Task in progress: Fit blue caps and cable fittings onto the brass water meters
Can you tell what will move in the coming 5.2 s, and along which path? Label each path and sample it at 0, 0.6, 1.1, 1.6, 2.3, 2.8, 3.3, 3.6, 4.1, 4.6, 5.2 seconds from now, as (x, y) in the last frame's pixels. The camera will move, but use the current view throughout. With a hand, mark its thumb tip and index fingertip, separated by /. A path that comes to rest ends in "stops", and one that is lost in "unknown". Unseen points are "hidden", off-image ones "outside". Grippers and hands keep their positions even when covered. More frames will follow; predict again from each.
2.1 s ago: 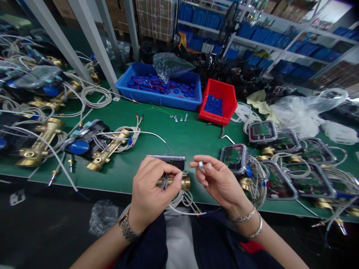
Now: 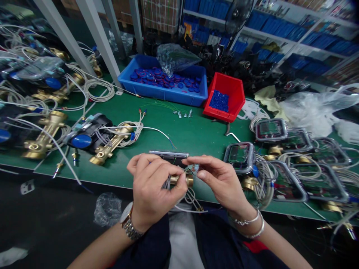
brass water meter with blue cap and coiled cable: (171, 170) (170, 170) (170, 170) (171, 170) (170, 170) (171, 172) (172, 176) (171, 177) (173, 180) (174, 178) (175, 175)
small clear-blue wire seal: (196, 168) (193, 166) (197, 166) (197, 165) (196, 166) (193, 168) (179, 173) (178, 171) (180, 167) (183, 160) (182, 157)
left hand: (181, 172)/(181, 178) (181, 172)/(181, 179) (179, 171)/(180, 176) (180, 172)/(180, 178) (182, 173)/(180, 180) (185, 171)/(186, 171) (175, 170)/(179, 165) (173, 170)/(182, 164) (175, 164)/(181, 159) (176, 158)/(182, 155) (176, 156)/(181, 153)
right hand: (196, 172)/(189, 160) (192, 175)/(190, 157) (201, 166)/(193, 156) (199, 170)/(195, 157) (194, 174)/(194, 158) (192, 176)/(191, 151) (185, 174)/(181, 172) (184, 173)/(183, 173) (184, 163)/(182, 164) (183, 157)/(182, 158) (182, 155)/(181, 156)

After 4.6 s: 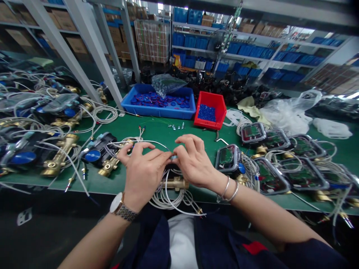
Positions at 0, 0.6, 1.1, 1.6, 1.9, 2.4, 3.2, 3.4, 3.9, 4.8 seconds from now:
brass water meter with blue cap and coiled cable: (169, 175) (170, 173) (170, 172) (169, 173) (169, 174) (167, 172) (165, 170) stops
left hand: (170, 159)/(174, 156) (170, 158)/(174, 155) (171, 158)/(174, 157) (172, 158)/(173, 159) (171, 159)/(172, 158) (169, 163)/(170, 154) (160, 159)/(161, 144) (159, 150)/(160, 144) (160, 155)/(159, 163) (161, 172)/(151, 157)
right hand: (175, 157)/(175, 159) (175, 156)/(175, 158) (175, 156)/(175, 162) (174, 156)/(174, 160) (175, 158)/(175, 159) (176, 147)/(177, 148) (181, 125)/(181, 128) (168, 144)/(164, 146) (167, 156)/(162, 154) (163, 146)/(161, 149)

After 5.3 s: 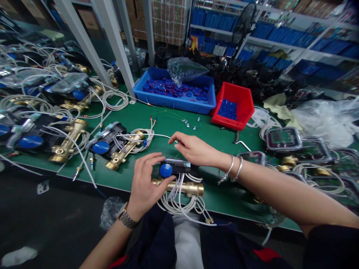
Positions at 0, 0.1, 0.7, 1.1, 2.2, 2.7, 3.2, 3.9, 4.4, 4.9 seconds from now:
brass water meter with blue cap and coiled cable: (179, 177) (179, 177) (179, 179) (178, 179) (179, 180) (178, 180) (179, 181) (180, 187) (182, 186) (180, 182)
small clear-blue wire seal: hidden hidden hidden (198, 164) (195, 168) (195, 169) (195, 168) (179, 175) (178, 165) hidden
left hand: (172, 175)/(164, 159) (171, 176)/(164, 162) (166, 171)/(167, 173) (177, 177)/(177, 179) (181, 180)/(179, 185) (180, 181)/(178, 186) (182, 180)/(182, 183) (177, 176)/(182, 171) (173, 170)/(178, 162) (172, 163)/(174, 159)
right hand: (176, 146)/(169, 145) (174, 151)/(165, 148) (185, 148)/(188, 150) (199, 165)/(193, 159) (201, 164)/(191, 165) (197, 172)/(190, 165) (198, 171)/(189, 165) (184, 179)/(183, 176) (182, 165)/(182, 171) (178, 157)/(180, 163)

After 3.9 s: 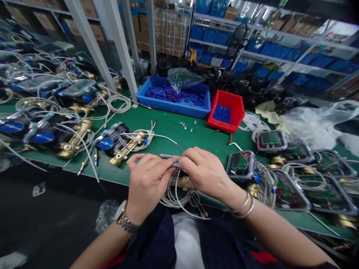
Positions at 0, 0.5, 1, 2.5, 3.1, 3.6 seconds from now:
brass water meter with blue cap and coiled cable: (176, 175) (177, 174) (176, 171) (175, 176) (176, 176) (164, 165)
small clear-blue wire seal: (176, 164) (175, 156) hidden hidden hidden hidden
left hand: (173, 164)/(178, 161) (170, 160)/(175, 154) (169, 155)/(171, 151) (169, 157)/(172, 157) (169, 157)/(170, 160) (158, 162)/(153, 154)
right hand: (180, 169)/(179, 166) (178, 155)/(178, 161) (175, 150)/(176, 156) (172, 155)/(172, 156) (176, 156)/(173, 159) (188, 170)/(188, 161)

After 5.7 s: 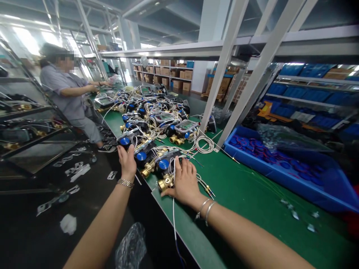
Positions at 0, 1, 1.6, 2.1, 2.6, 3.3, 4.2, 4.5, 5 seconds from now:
brass water meter with blue cap and coiled cable: (172, 168) (177, 152) hidden hidden hidden hidden hidden hidden hidden
brass water meter with black housing and blue cap: (148, 156) (157, 142) hidden hidden hidden hidden hidden hidden hidden
right hand: (160, 195)/(177, 158) (176, 184)/(186, 156) unknown

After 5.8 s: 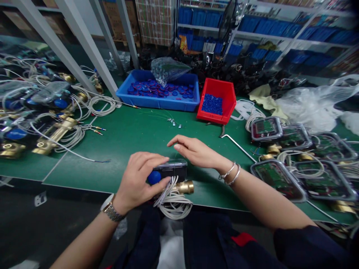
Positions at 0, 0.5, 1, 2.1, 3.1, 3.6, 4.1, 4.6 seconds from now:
brass water meter with clear display cover: (171, 177) (172, 180) stops
small clear-blue wire seal: hidden hidden (204, 164) (194, 173) (185, 175) (177, 169) hidden hidden
left hand: (167, 178)/(168, 161) (179, 177)/(179, 177) (174, 185)/(175, 186) (179, 187)/(178, 192) (177, 181)/(184, 168) (173, 177)/(180, 172) (170, 170)/(179, 168) (175, 167)/(177, 164)
right hand: (174, 149)/(167, 148) (182, 156)/(178, 154) (206, 171)/(200, 156) (196, 182)/(188, 170) (180, 187)/(185, 159) (182, 177)/(181, 180) (183, 169)/(183, 175) (179, 165)/(180, 170)

